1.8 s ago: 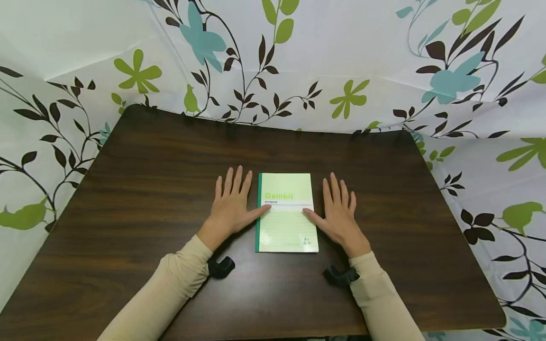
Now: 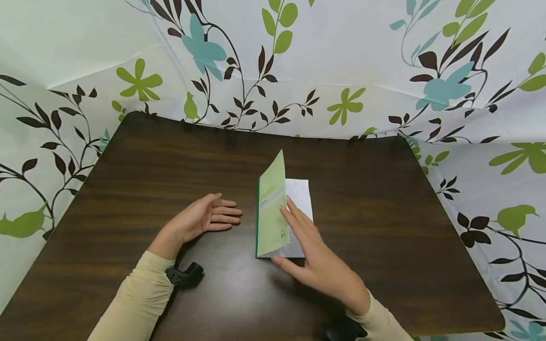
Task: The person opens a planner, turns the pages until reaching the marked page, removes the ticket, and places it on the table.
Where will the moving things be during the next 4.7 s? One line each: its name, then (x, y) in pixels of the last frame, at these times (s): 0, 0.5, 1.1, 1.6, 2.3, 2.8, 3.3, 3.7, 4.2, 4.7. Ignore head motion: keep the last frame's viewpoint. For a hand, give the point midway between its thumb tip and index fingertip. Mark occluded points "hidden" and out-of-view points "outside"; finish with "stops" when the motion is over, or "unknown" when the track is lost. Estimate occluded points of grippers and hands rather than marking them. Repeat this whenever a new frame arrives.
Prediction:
light green notebook with lined pages: (280, 214) (277, 213) (257, 214) stops
left hand: (224, 200) (213, 198) (200, 193) (200, 200) (200, 205) stops
right hand: (275, 234) (241, 237) (233, 253) (264, 224) (297, 200) (300, 199) (302, 198) (303, 192) (295, 192) (279, 199)

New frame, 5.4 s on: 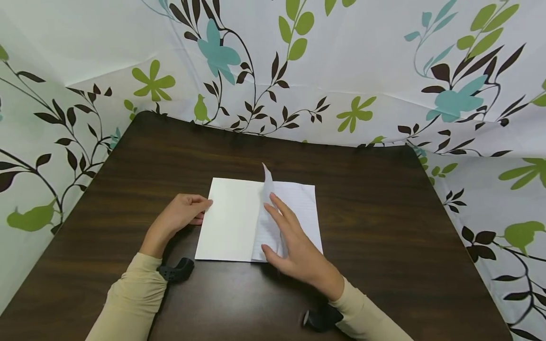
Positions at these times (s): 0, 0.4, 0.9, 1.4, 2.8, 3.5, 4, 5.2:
right hand: (261, 229) (258, 226) (237, 231) (221, 246) (307, 204) (310, 204) (312, 186) (276, 228)

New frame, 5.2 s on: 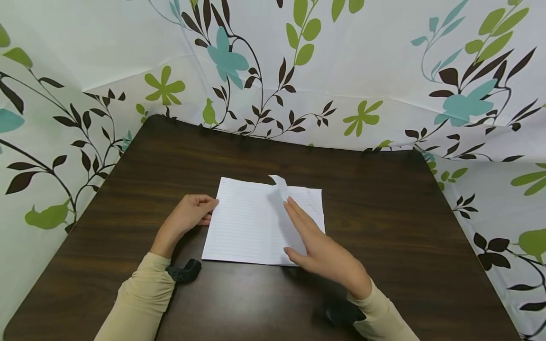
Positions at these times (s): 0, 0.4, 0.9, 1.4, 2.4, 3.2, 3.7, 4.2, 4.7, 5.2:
right hand: (282, 230) (266, 241) (248, 249) (236, 255) (303, 204) (309, 201) (307, 202) (290, 219) (271, 240) (261, 245)

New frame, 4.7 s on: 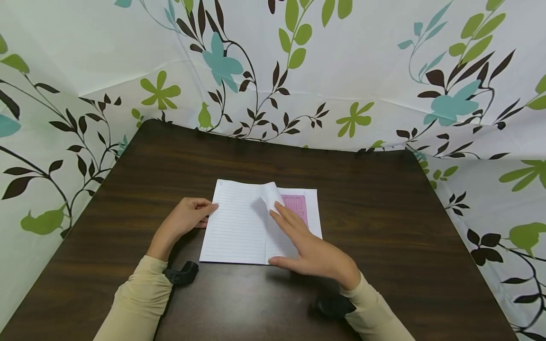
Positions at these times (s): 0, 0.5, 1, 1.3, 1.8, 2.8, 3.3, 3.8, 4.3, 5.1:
pink paper ticket: (296, 210) (296, 210) (296, 210) (296, 210) (296, 210) (293, 226) (306, 220) (350, 219) (356, 224) (358, 223)
right hand: (267, 239) (258, 245) (241, 252) (234, 255) (249, 238) (302, 217) (317, 211) (362, 209) (353, 203) unknown

